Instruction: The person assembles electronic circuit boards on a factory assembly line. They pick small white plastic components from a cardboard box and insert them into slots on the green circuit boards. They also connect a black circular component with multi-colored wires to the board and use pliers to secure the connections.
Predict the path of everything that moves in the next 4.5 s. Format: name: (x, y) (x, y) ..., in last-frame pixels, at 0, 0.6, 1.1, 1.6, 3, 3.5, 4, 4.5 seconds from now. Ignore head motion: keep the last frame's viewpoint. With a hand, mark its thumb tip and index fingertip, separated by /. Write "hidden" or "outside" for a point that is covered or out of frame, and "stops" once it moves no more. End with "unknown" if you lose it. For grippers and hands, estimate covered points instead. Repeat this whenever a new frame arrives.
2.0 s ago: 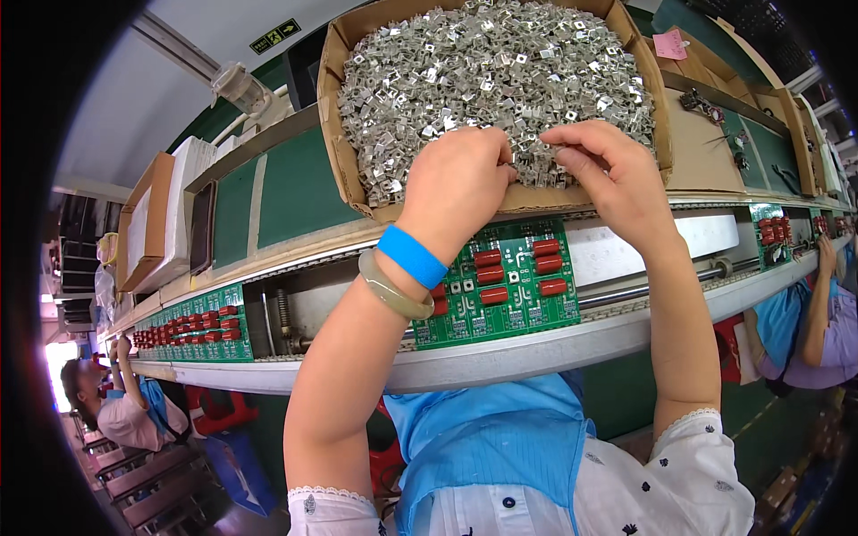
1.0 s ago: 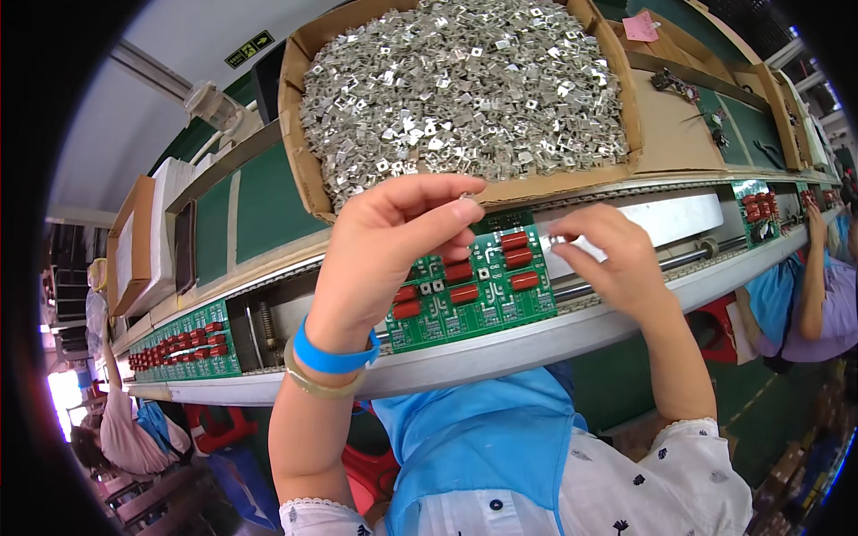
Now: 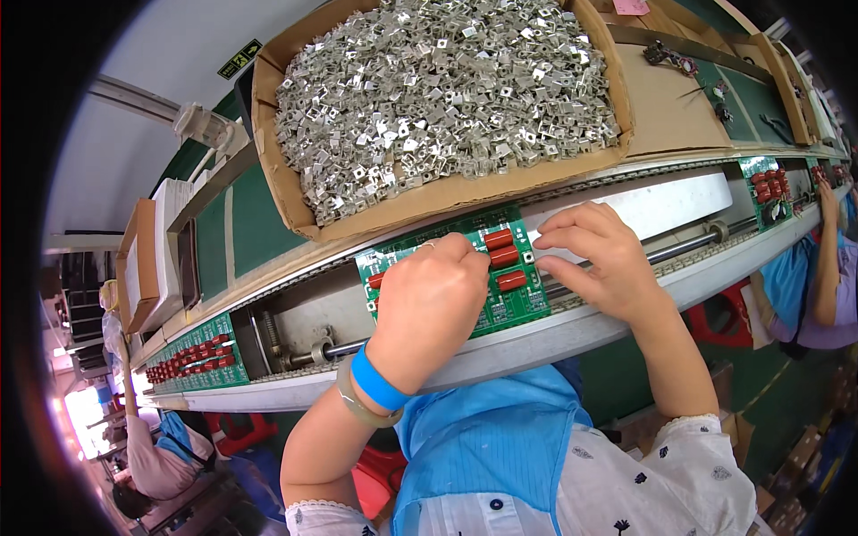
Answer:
green circuit board with red capacitors: (453, 281) (441, 285) (458, 278) (641, 217) (700, 206) stops
green circuit board with red capacitors: (217, 352) (217, 352) (236, 337) (303, 320) (434, 286) stops
left hand: (474, 278)/(476, 267) (356, 304)/(351, 294) (219, 366)/(223, 374) (302, 374)/(281, 366) (309, 160)/(316, 160) (308, 156)/(318, 151) (317, 159)/(324, 151) (302, 171)/(307, 149)
right hand: (545, 267)/(547, 247) (520, 297)/(517, 275) (403, 391)/(397, 333) (563, 305)/(583, 266) (365, 182)/(364, 159) (417, 290)/(386, 266) (411, 288)/(349, 257) (388, 177)/(389, 168)

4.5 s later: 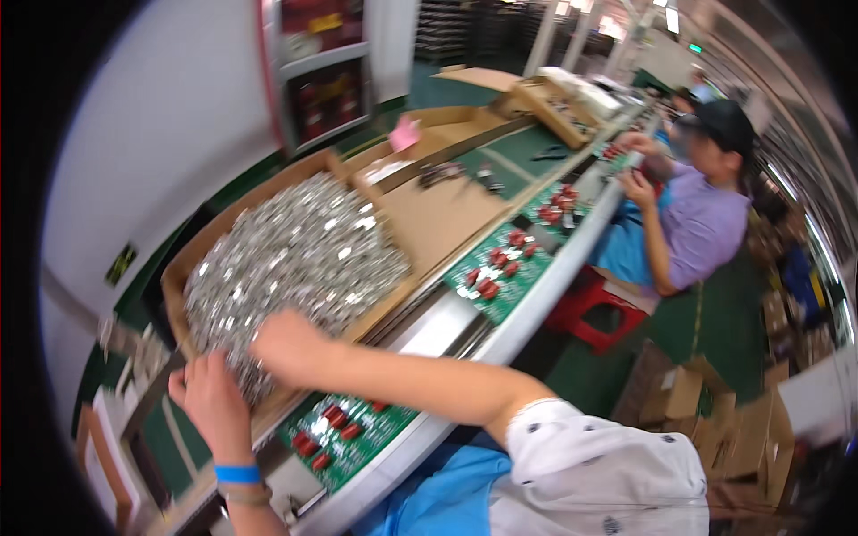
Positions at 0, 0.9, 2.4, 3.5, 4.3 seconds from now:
left hand: (223, 372)/(221, 355) (245, 391)/(230, 353) (294, 440)/(317, 441) (401, 488)/(380, 482) (389, 514)/(413, 516)
right hand: (280, 364)/(278, 357) (258, 393)/(243, 384) (321, 443)/(293, 432) (369, 422)/(353, 417) (412, 515)/(379, 510)

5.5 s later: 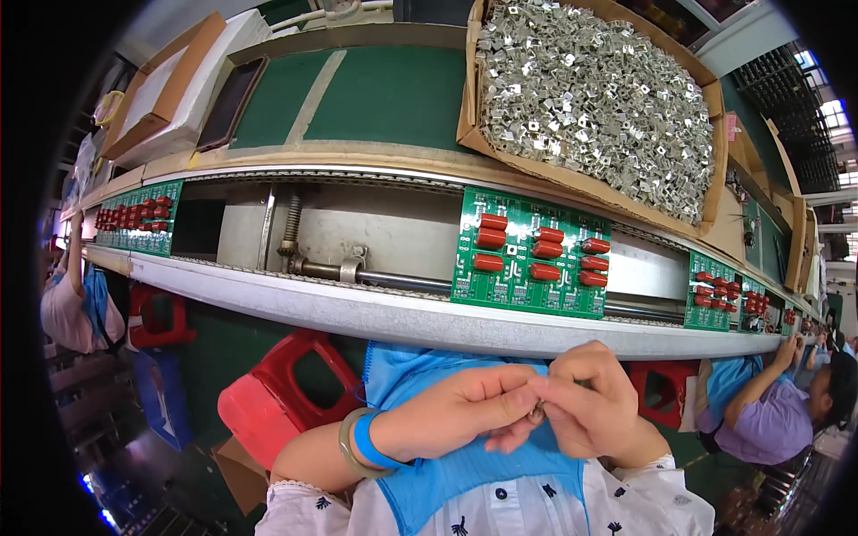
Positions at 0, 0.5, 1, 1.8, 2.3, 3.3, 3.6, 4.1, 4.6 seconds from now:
small square metal terminal: (536, 413) (486, 334) (421, 247) (466, 243) (468, 244) hidden hidden hidden hidden
small square metal terminal: hidden hidden (565, 249) (557, 252) (525, 252) stops
small square metal terminal: hidden hidden hidden hidden hidden hidden hidden (640, 176) (600, 250)
left hand: (531, 381)/(533, 417) (470, 321)/(488, 345) (415, 256)/(430, 233) (459, 251)/(463, 237) (460, 255)/(467, 238) (512, 172)/(524, 162) (549, 149)/(550, 145) (563, 154)/(558, 137) (562, 152)/(559, 142)
right hand: (541, 392)/(527, 378) (578, 362)/(570, 342) (583, 264)/(570, 246) (558, 269)/(565, 248) (541, 260)/(539, 245) (597, 173)/(599, 167) (578, 168)/(579, 160) (642, 184)/(637, 168) (603, 259)/(600, 238)

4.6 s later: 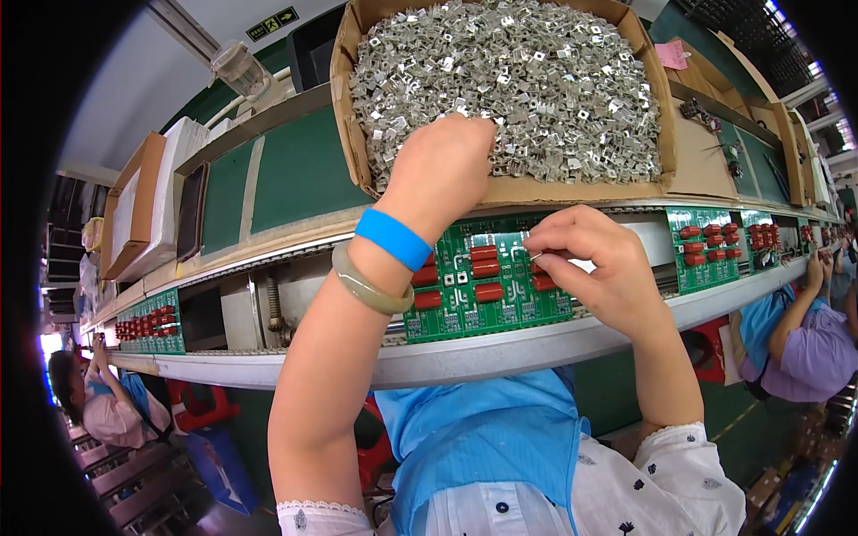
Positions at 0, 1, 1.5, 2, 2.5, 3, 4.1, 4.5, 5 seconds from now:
small square metal terminal: (532, 255) hidden hidden hidden hidden (526, 271) hidden hidden hidden
small square metal terminal: hidden (491, 138) (489, 140) (490, 140) (531, 202) (571, 257) hidden hidden hidden
left hand: (481, 158)/(476, 149) (481, 146)/(478, 129) (481, 144)/(484, 132) (482, 152)/(487, 136) (533, 207)/(528, 186) (499, 242)/(510, 216) (532, 255)/(528, 247) (548, 253)/(540, 238) (534, 262)/(534, 248)
right hand: (543, 261)/(533, 240) (525, 269)/(503, 226) (531, 262)/(501, 218) (514, 270)/(499, 234) (540, 225)/(533, 194) (583, 261)/(574, 243) (574, 270)/(576, 259) (582, 255)/(574, 236) (574, 265)/(580, 252)

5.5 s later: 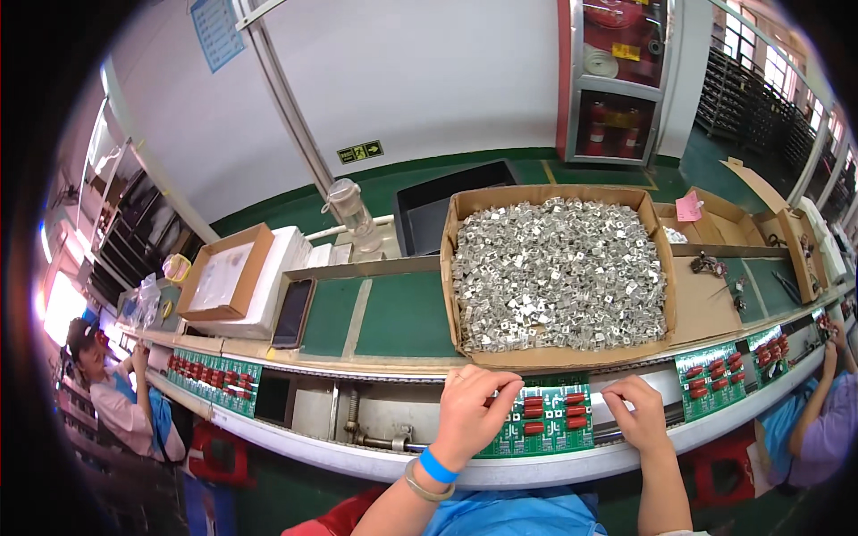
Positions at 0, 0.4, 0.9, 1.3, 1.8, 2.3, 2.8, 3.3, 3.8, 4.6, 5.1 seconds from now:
black round component with multicolored wires: (706, 265) (706, 265) (706, 265) (699, 259) hidden hidden hidden (718, 265) (709, 264) (731, 253) (714, 264)
left hand: (518, 386)/(516, 383) (484, 363)/(483, 361) (490, 373)/(486, 371) (494, 371)/(488, 369) (458, 363)/(448, 356) (402, 388)/(376, 365) (437, 379)/(414, 347) (464, 385)/(455, 355) (461, 386)/(453, 358) (471, 377)/(464, 351) (475, 380)/(468, 357)
right hand: (607, 397)/(608, 395) (604, 394)/(606, 391) (700, 318)/(698, 315) (692, 262)/(704, 259) (705, 257)/(718, 255) (704, 260)/(714, 257) (717, 252)/(723, 256) (736, 247)/(730, 255) (725, 253)/(718, 256) (749, 246)/(741, 241) (729, 259)/(724, 260)

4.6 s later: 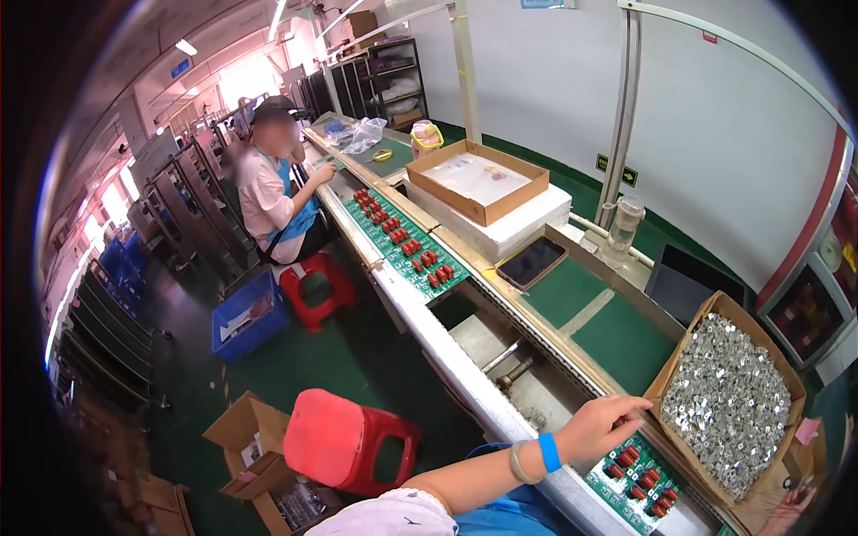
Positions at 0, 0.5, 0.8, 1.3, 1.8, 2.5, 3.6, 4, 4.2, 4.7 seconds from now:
black round component with multicolored wires: (796, 488) (787, 482) (801, 477) (740, 483) (729, 458) (711, 479) (671, 462) (663, 468) (651, 481) (642, 484)
black round component with yellow-green wires: hidden hidden hidden outside (733, 532) (736, 511) hidden hidden hidden (758, 490)
left hand: (636, 425)/(648, 404) (634, 429)/(644, 410) (664, 465)/(679, 450) (705, 444)/(715, 462) (690, 403)/(687, 410) (678, 464)/(687, 459) (662, 455)/(675, 438) (664, 452)/(676, 445) (643, 463)/(659, 452) (630, 469)/(650, 447)

